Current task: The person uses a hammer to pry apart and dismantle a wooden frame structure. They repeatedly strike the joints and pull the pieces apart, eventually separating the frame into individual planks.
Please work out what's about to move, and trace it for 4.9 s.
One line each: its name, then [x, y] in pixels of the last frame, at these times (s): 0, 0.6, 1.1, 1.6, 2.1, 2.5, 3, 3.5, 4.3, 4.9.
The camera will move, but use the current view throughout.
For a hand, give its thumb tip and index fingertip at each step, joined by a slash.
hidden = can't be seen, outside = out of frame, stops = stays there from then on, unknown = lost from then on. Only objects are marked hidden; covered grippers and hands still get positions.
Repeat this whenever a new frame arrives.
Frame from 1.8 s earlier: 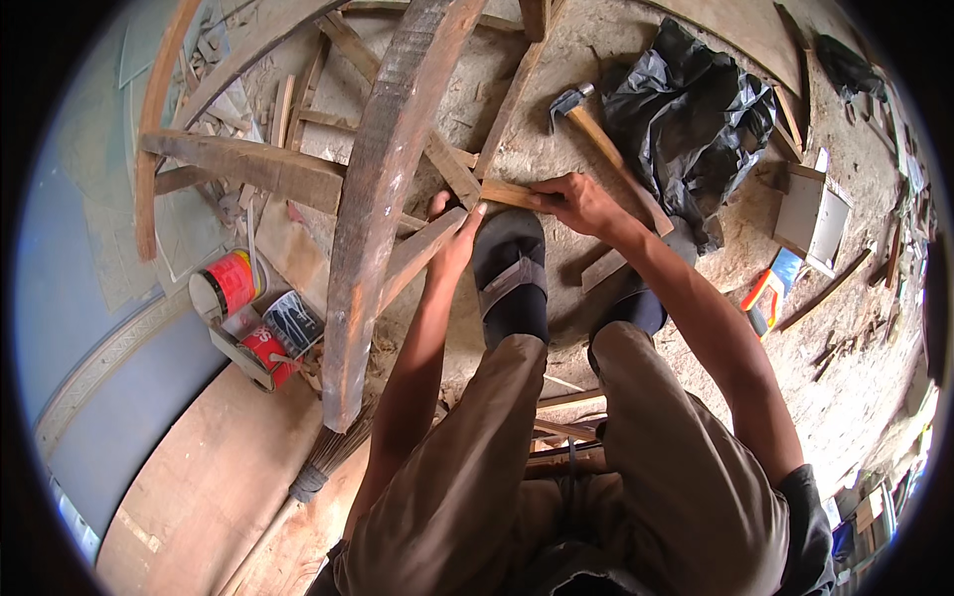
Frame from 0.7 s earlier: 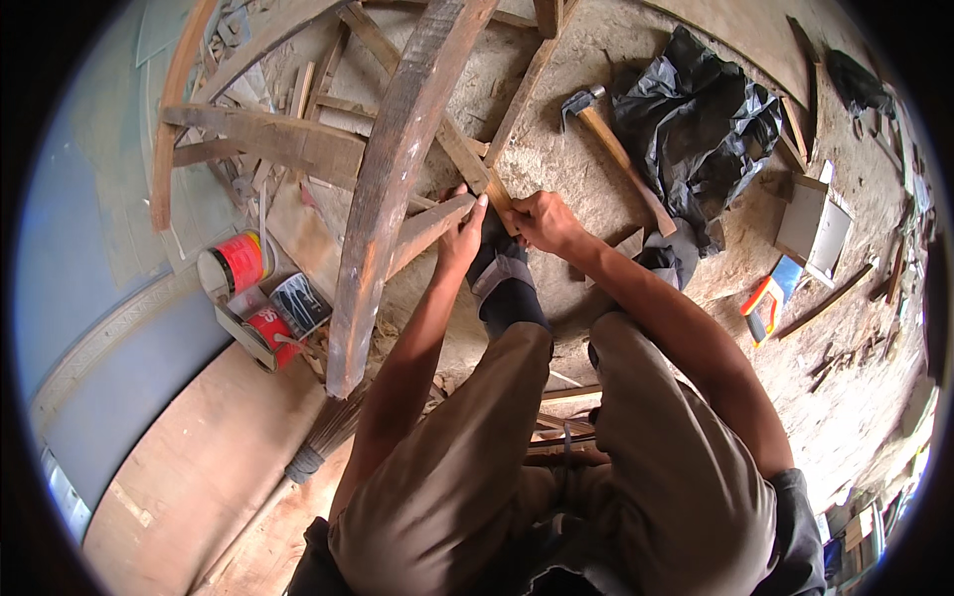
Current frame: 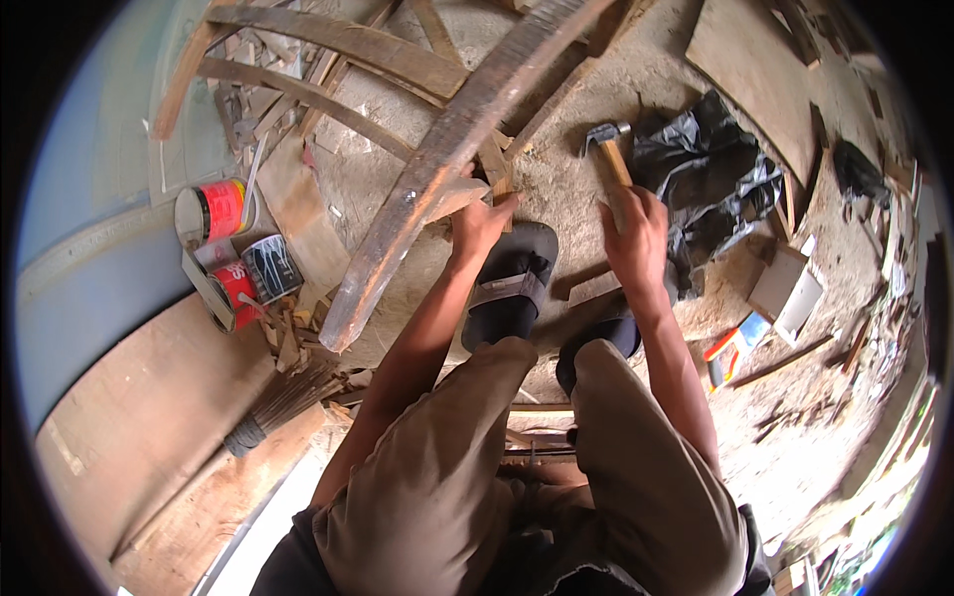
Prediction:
claw hammer with wooden handle: [619, 174] [562, 217] [551, 221] [550, 207] [587, 209] [567, 217] [562, 220] [564, 220] [543, 211] [540, 207]
wooden chair frame: [435, 101] [484, 97] [501, 106] [507, 101] [497, 103] [488, 106] [485, 109] [485, 110] [498, 108] [491, 104]
short light wooden slat: [502, 186] [508, 192] [515, 195] [519, 193] [513, 200] [508, 207] stops
left hand: [522, 194]/[480, 167] [525, 202]/[485, 177] [527, 204]/[480, 171] [529, 202]/[490, 174] [516, 194]/[496, 176] [510, 180]/[499, 172] [505, 184]/[497, 181] [506, 175]/[496, 183] [514, 173]/[501, 165] [513, 172]/[505, 162]
right hand: [609, 208]/[620, 185] [578, 265]/[584, 250] [559, 267]/[569, 261] [560, 259]/[571, 250] [591, 262]/[593, 267] [579, 267]/[583, 271] [574, 267]/[576, 271] [574, 268]/[576, 273] [558, 258]/[572, 252] [551, 252]/[568, 243]

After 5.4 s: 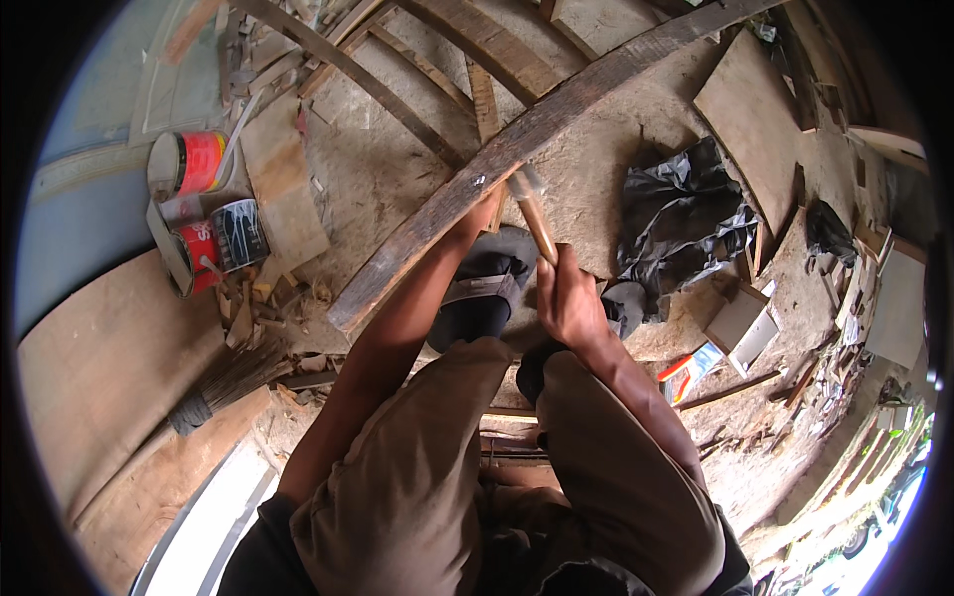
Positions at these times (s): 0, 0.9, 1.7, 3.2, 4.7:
claw hammer with wooden handle: [535, 221] [540, 223] [555, 213] [541, 154] [539, 201]
wooden chair frame: [496, 109] [497, 107] [499, 107] [462, 107] [489, 107]
left hand: [497, 177]/[493, 169] [483, 148]/[481, 138] [488, 159]/[480, 151] [493, 147]/[485, 108] [500, 157]/[494, 95]
right hand: [542, 266]/[555, 264] [540, 272]/[556, 257] [566, 262]/[574, 268] [570, 171]/[556, 153] [562, 261]/[575, 224]

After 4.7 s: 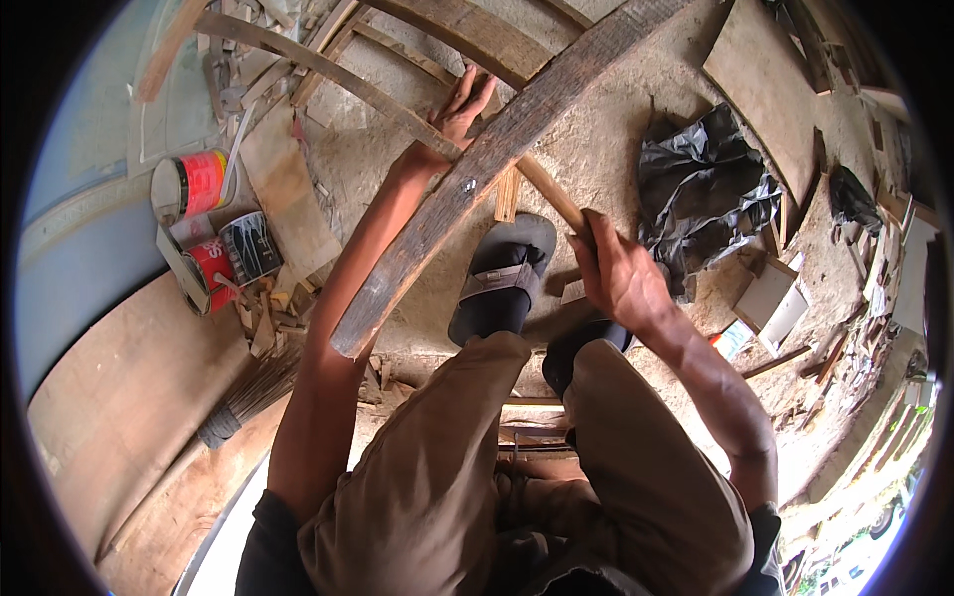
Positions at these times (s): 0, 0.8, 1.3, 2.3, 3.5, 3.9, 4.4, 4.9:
claw hammer with wooden handle: [549, 189] [554, 191] [549, 196] [552, 206] [568, 225] [567, 225] [571, 222] [563, 224]
wooden chair frame: [489, 94] [502, 96] [508, 94] [484, 103] [504, 110] [507, 107] [513, 107] [518, 109]
left hand: [506, 145]/[492, 81] [497, 141]/[494, 83] [506, 140]/[501, 80] [513, 160]/[516, 147] [510, 151]/[514, 148] [515, 158]/[527, 145] stops
right hand: [578, 250]/[589, 211] [580, 245]/[588, 215] [581, 247]/[587, 221] [567, 263]/[580, 240] [586, 273]/[586, 272] [585, 268]/[589, 272] [584, 267]/[588, 272] [579, 261]/[583, 270]

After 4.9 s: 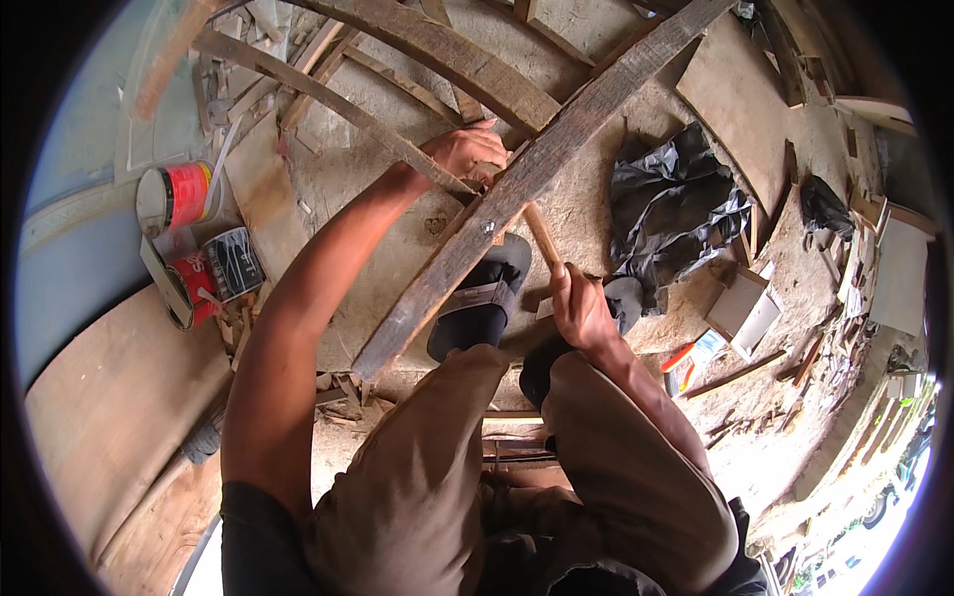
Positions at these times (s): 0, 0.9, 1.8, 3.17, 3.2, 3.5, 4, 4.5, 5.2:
claw hammer with wooden handle: [541, 237] [536, 245] [553, 249] [562, 242] [561, 241] [582, 229] [574, 226] [555, 223] [547, 237]
wooden chair frame: [499, 127] [502, 125] [503, 125] [505, 126] [505, 124] [477, 117] [479, 79] [476, 93] [490, 105]
left hand: [490, 177]/[508, 166] [493, 177]/[511, 160] [489, 163]/[510, 157] [493, 169]/[511, 159] [494, 168]/[512, 157] [495, 177]/[504, 159] [529, 181]/[541, 149] [502, 181]/[509, 150] [515, 203]/[512, 187]
right hand: [556, 272]/[561, 281] [549, 282]/[558, 284] [554, 286]/[559, 284] [565, 272]/[566, 288] [565, 274]/[565, 290] [566, 283]/[574, 291] [577, 282]/[569, 287] [569, 273]/[568, 282] [561, 284]/[561, 293]

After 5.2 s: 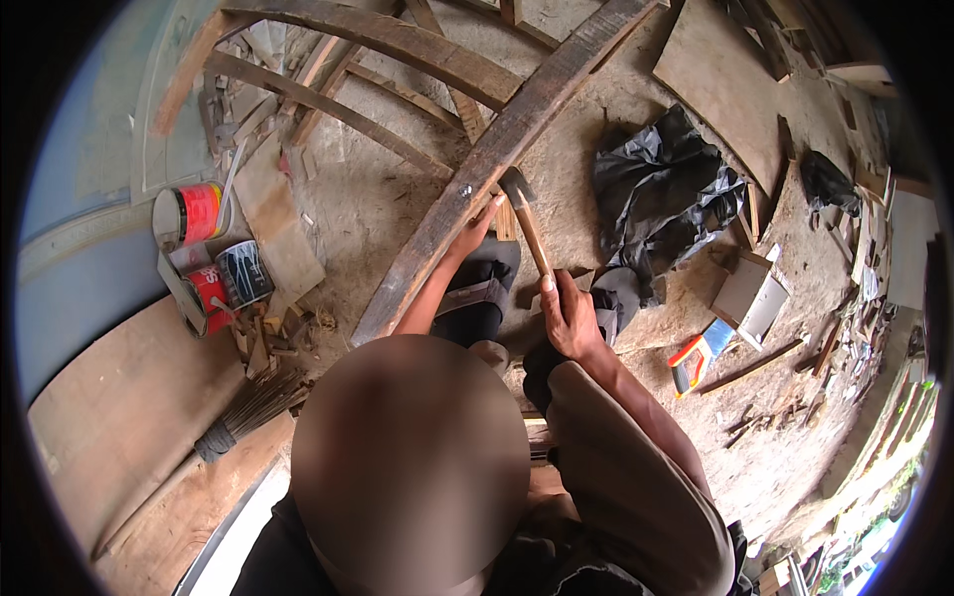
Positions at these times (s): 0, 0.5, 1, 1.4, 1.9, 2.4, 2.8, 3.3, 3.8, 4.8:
claw hammer with wooden handle: [531, 234] [551, 231] [552, 235] [529, 232] [542, 240] [531, 233] [545, 240] [559, 237] [562, 182] [510, 159]
wooden chair frame: [468, 113] [494, 115] [469, 113] [473, 115] [485, 115] [486, 116] [483, 112] [469, 112] [439, 110] [401, 101]
left hand: [500, 205]/[496, 189] [507, 197]/[502, 186] [503, 213]/[483, 169] [504, 214]/[486, 176] [495, 201]/[490, 170] [478, 194]/[483, 169] [478, 192]/[486, 174] [487, 201]/[483, 178] [496, 215]/[477, 172] [493, 207]/[479, 170]
right hand: [546, 279]/[551, 290] [555, 279]/[552, 287] [559, 285]/[564, 297] [546, 276]/[548, 290] [548, 286]/[557, 293] [541, 277]/[546, 289] [553, 284]/[560, 290] [558, 285]/[560, 296] [521, 235]/[540, 231] [504, 214]/[516, 207]

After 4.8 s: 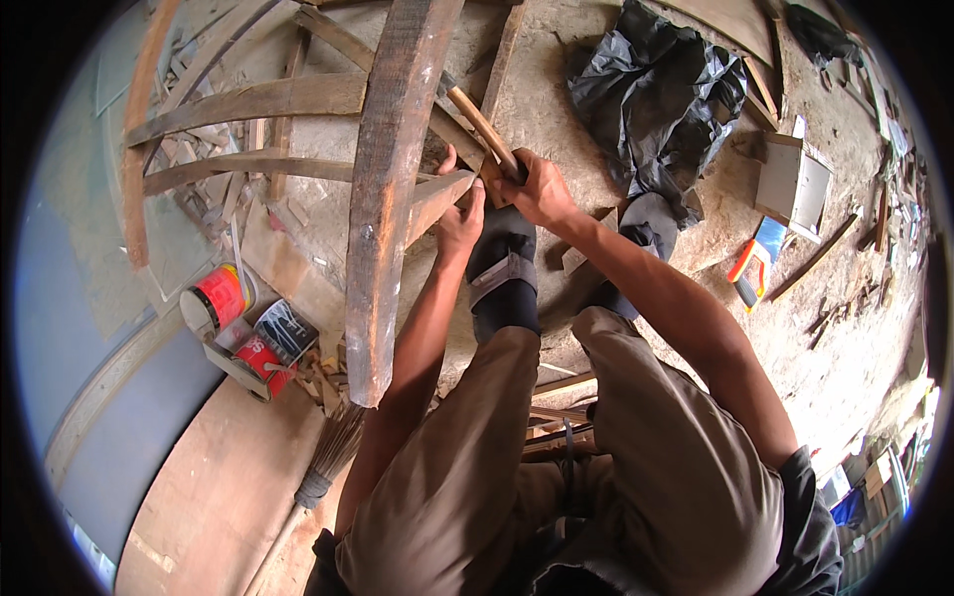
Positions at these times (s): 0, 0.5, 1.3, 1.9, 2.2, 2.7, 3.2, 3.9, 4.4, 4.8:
claw hammer with wooden handle: [480, 125] [482, 125] [533, 172] [545, 202] [538, 181] [555, 190] [548, 182] [545, 192] [695, 280] [545, 190]
wooden chair frame: [343, 122] [360, 116] [444, 89] [443, 85] [438, 87] [438, 84] [441, 86] [447, 81] [445, 83] [434, 82]
left hand: [483, 182]/[454, 150] [449, 171]/[444, 150] [456, 91]/[463, 111] [448, 101]/[447, 122] [446, 103]/[445, 128] [443, 101]/[443, 123] [442, 100]/[443, 113] [452, 98]/[452, 111] [446, 102]/[444, 116] [439, 99]/[436, 117]
right hand: [498, 183]/[509, 171] [507, 179]/[526, 170] [569, 216]/[587, 228] [570, 249]/[587, 256] [570, 233]/[573, 249] [581, 243]/[591, 253] [576, 234]/[576, 250] [567, 239]/[577, 244] [590, 285]/[582, 271] [570, 243]/[578, 251]

